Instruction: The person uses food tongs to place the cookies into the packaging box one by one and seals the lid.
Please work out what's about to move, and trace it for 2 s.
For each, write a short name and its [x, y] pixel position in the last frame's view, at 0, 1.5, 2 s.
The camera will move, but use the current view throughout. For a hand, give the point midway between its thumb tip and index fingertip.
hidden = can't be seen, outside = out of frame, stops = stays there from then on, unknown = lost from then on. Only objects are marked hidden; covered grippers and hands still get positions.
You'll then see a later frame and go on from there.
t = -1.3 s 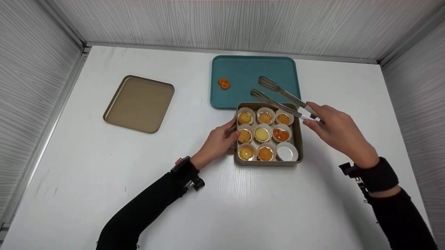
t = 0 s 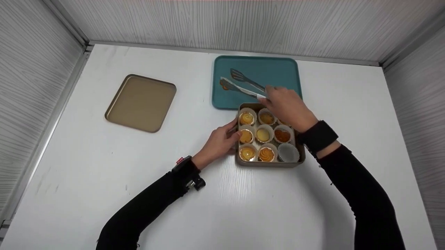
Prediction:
pretzel-shaped cookie: [225, 84] [230, 80] [235, 79]

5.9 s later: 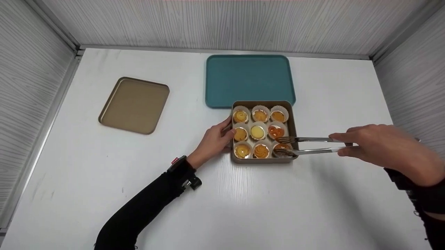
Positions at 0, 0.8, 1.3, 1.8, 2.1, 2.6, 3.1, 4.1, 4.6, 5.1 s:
metal food tongs: [325, 145] [320, 131] [332, 116] [333, 119] [331, 119] stops
gold square tin lid: [134, 106] [134, 106] [134, 106] [134, 106] [134, 106] [134, 106] [134, 106] [134, 106] [142, 105] [144, 105]
left hand: [231, 119] [231, 119] [231, 119] [231, 118] [231, 118] [231, 119] [231, 119] [128, 83] [112, 98] [117, 101]
right hand: [333, 145] [328, 132] [335, 115] [333, 118] [329, 126] [329, 128] [329, 121] [311, 126] [307, 129] [309, 128]

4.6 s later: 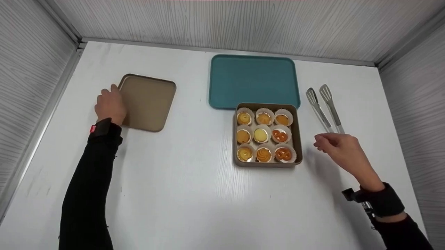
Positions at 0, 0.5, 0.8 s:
gold square tin lid: [144, 102] [147, 102] [151, 88]
left hand: [114, 94] [118, 97] [128, 88]

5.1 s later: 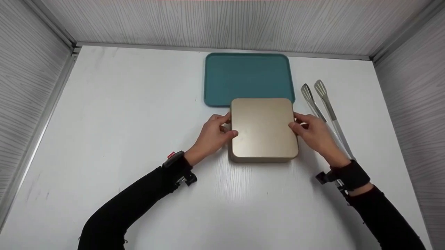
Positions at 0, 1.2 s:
left hand: [231, 119] [243, 110]

